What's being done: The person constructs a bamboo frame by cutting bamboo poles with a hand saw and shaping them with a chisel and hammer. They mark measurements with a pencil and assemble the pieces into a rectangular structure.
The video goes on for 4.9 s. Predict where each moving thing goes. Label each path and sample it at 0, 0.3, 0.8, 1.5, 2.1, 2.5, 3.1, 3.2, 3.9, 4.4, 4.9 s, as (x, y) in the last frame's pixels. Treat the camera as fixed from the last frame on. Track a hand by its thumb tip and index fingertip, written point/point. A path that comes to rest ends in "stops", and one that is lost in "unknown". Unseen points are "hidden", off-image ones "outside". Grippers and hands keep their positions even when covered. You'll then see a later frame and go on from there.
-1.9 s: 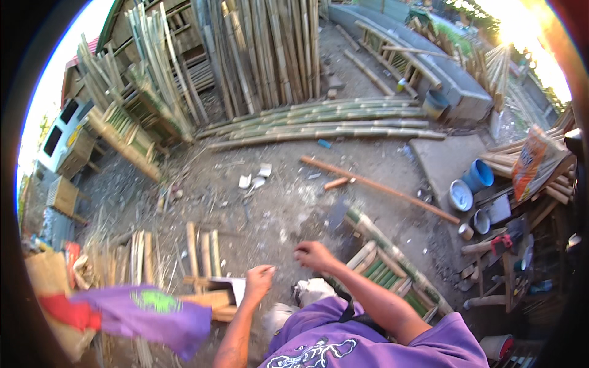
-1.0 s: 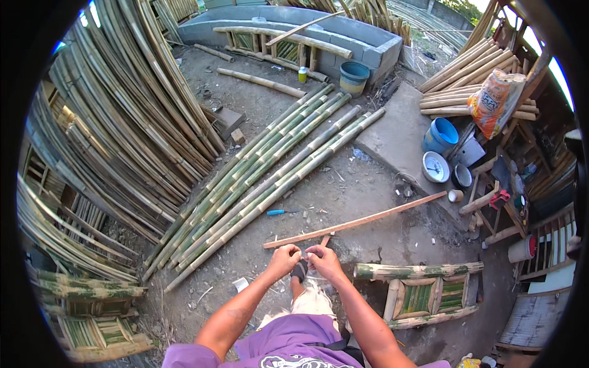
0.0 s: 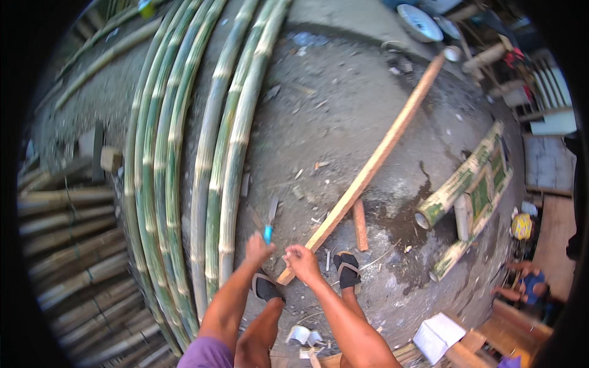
blue-handled chisel: (270, 225) (334, 306) (545, 317) (559, 267) (565, 220) (562, 181) (547, 137) (544, 129) (534, 114) (523, 138) (501, 131)
yellow and black claw hammer: hidden hidden hidden (528, 66) (528, 66) (528, 66) (528, 66) (528, 66) (531, 69) (532, 125) (502, 125)
left hand: (274, 246)/(261, 240) (344, 314)/(326, 311) (527, 349)/(536, 325) (552, 283)/(549, 283) (562, 233)/(560, 233) (564, 197)/(561, 198) (552, 150)/(550, 152) (549, 140)/(548, 141) (540, 122)/(539, 125) (528, 146)/(527, 149) (506, 139)/(504, 143)
right hand: (289, 253)/(287, 248) (357, 307)/(352, 285) unknown

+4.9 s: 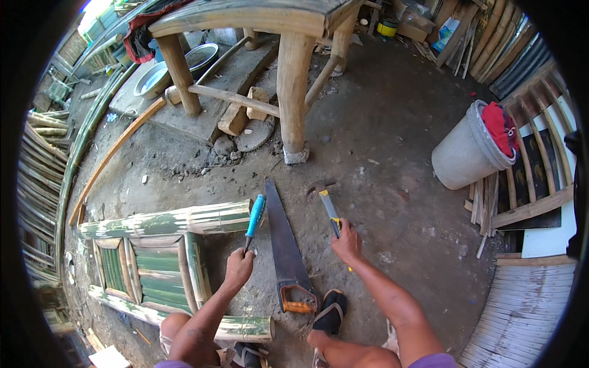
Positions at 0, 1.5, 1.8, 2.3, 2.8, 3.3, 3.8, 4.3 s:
blue-handled chisel: (252, 227) (269, 222) (284, 224) (295, 230) (298, 227) (294, 224) (291, 224) (290, 221)
yellow and black claw hammer: (335, 223) (336, 217) (335, 217) (344, 230) (355, 242) (352, 244) (351, 246) (354, 249)
hand saw with orange handle: (287, 258) (387, 199) (392, 200) stops
left hand: (251, 252)/(250, 258) (266, 242)/(265, 236) (276, 242)/(273, 234) (300, 234)/(299, 222) (313, 235)/(312, 225) (310, 228)/(307, 222) (307, 226)/(302, 221) (308, 221)/(303, 216)
right hand: (334, 236)/(341, 223) (392, 231)/(390, 220) (336, 212)/(343, 206) (336, 224)/(340, 219) (347, 234)/(350, 231) (344, 236)/(347, 235) (343, 239)/(347, 237) (347, 240)/(352, 236)

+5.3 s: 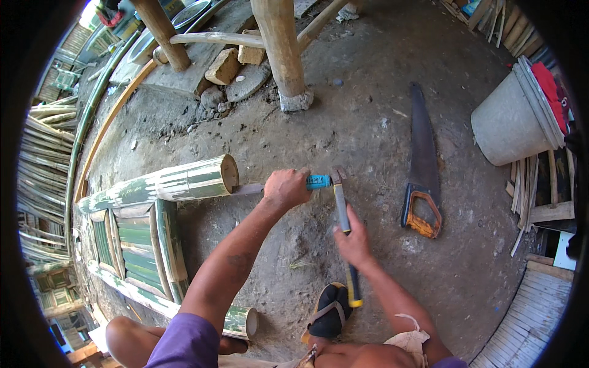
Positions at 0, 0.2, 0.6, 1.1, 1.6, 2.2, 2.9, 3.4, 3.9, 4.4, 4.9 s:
blue-handled chisel: (283, 186) (283, 186) (281, 187) (278, 195) (276, 211) (291, 169) (277, 156) (278, 154) (277, 153) (271, 156) (266, 163)
yellow and black claw hammer: (346, 235) (360, 231) (349, 236) (350, 242) (374, 223) (373, 211) (372, 194) (350, 197) (357, 189) (335, 201) (352, 207)
left hand: (307, 188)/(301, 181) (306, 188)/(301, 182) (304, 190)/(301, 184) (298, 202)/(296, 194) (291, 218)/(291, 211) (313, 177)/(311, 170) (297, 158)/(293, 150) (300, 155)/(295, 149) (299, 153)/(294, 147) (291, 160)/(288, 154) (289, 162)/(281, 154)
right hand: (336, 226)/(350, 196) (347, 219)/(367, 200) (342, 225)/(358, 204) (339, 234)/(352, 209) (364, 211)/(380, 189) (364, 202)/(374, 185) (362, 182)/(372, 167) (341, 183)/(353, 164) (344, 180)/(362, 160) (327, 193)/(336, 164) (344, 200)/(355, 173)

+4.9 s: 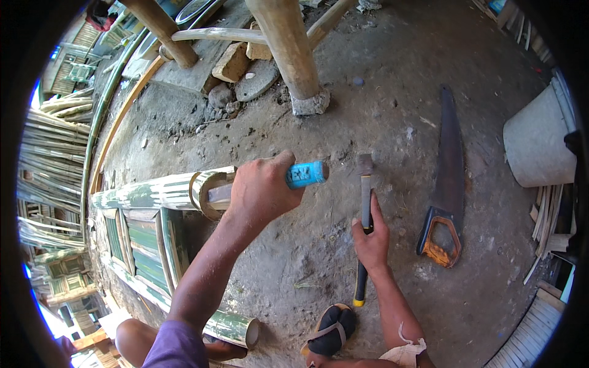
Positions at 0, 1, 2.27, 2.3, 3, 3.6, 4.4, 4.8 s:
blue-handled chisel: (269, 183) (235, 234) (284, 187) (283, 184) (291, 155) (289, 165) (288, 165) (287, 160)
yellow and black claw hammer: (365, 228) (329, 194) (347, 216) (347, 216) (364, 221) (369, 219) (375, 214) (371, 207)
curved half-round bamboo offcut: (212, 191) (332, 159) (448, 145) stops
left hand: (295, 182)/(287, 172) (259, 229)/(252, 224) (309, 193)/(305, 185) (309, 191)/(304, 182) (320, 155)/(314, 147) (312, 168)/(307, 159) (311, 169)/(308, 161) (310, 161)/(306, 155)
right hand: (357, 220)/(372, 191) (322, 189)/(332, 185) (342, 221)/(355, 208) (341, 221)/(354, 209) (361, 202)/(365, 190) (360, 205)/(361, 188) (364, 200)/(385, 178) (360, 189)/(378, 164)

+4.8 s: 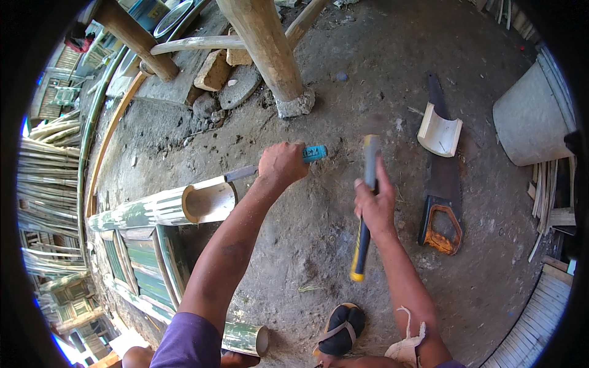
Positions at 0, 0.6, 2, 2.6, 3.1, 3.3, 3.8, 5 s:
blue-handled chisel: (278, 164) (273, 166) (296, 209) (287, 202) (286, 201) (285, 199) (285, 199) (191, 240)
yellow and black claw hammer: (367, 202) (350, 209) (366, 259) (362, 243) (382, 241) (357, 251) (367, 248) (337, 261)
left hand: (301, 163)/(296, 157) (294, 166)/(289, 162) (322, 216)/(320, 208) (311, 203)/(305, 196) (311, 202)/(305, 195) (310, 198)/(304, 192) (310, 200)/(304, 194) (199, 234)/(194, 238)
right hand: (354, 186)/(371, 158) (336, 201)/(347, 167) (356, 244)/(375, 210) (352, 233)/(364, 200) (374, 227)/(395, 199) (354, 240)/(366, 204) (354, 237)/(369, 202) (285, 241)/(280, 229)

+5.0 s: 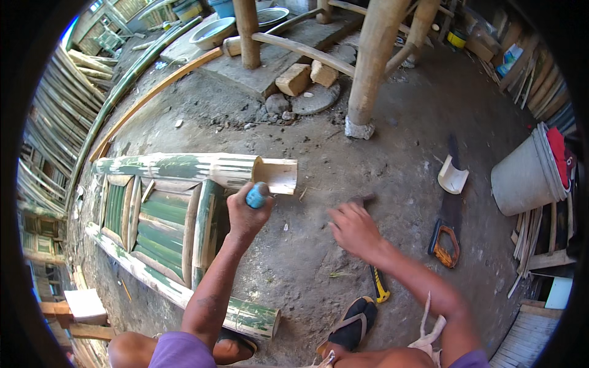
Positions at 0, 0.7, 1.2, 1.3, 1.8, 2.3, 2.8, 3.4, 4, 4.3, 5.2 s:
blue-handled chisel: (256, 199) (223, 208) (237, 201) (253, 196) (318, 219) (319, 244) (325, 288) (329, 303) (325, 300) (325, 300) (323, 305)
yellow and black claw hammer: (370, 253) (370, 253) (370, 253) (370, 253) (370, 253) (370, 259) (375, 343) (378, 352) (393, 359) (395, 358) (379, 361)
small flat bamboo strip: hidden (275, 179) (297, 208) (318, 192) (419, 213) (416, 224) stops
left hand: (268, 195)/(260, 198) (233, 196)/(231, 205) (249, 193)/(245, 201) (264, 194)/(257, 201) (331, 225)/(318, 221) (344, 238)/(336, 233) (348, 287)/(341, 285) (351, 311)/(341, 306) (341, 307)/(333, 302) (341, 311)/(334, 305) (336, 316)/(330, 310)
right hand: (335, 226)/(333, 215) (290, 177)/(289, 176) (307, 216)/(313, 213) (321, 206)/(328, 209) (403, 217)/(419, 214) (363, 257)/(374, 254) (364, 340)/(369, 340) (365, 346)/(367, 346) (394, 347)/(390, 344) (400, 340)/(392, 340) (386, 339)/(382, 341)

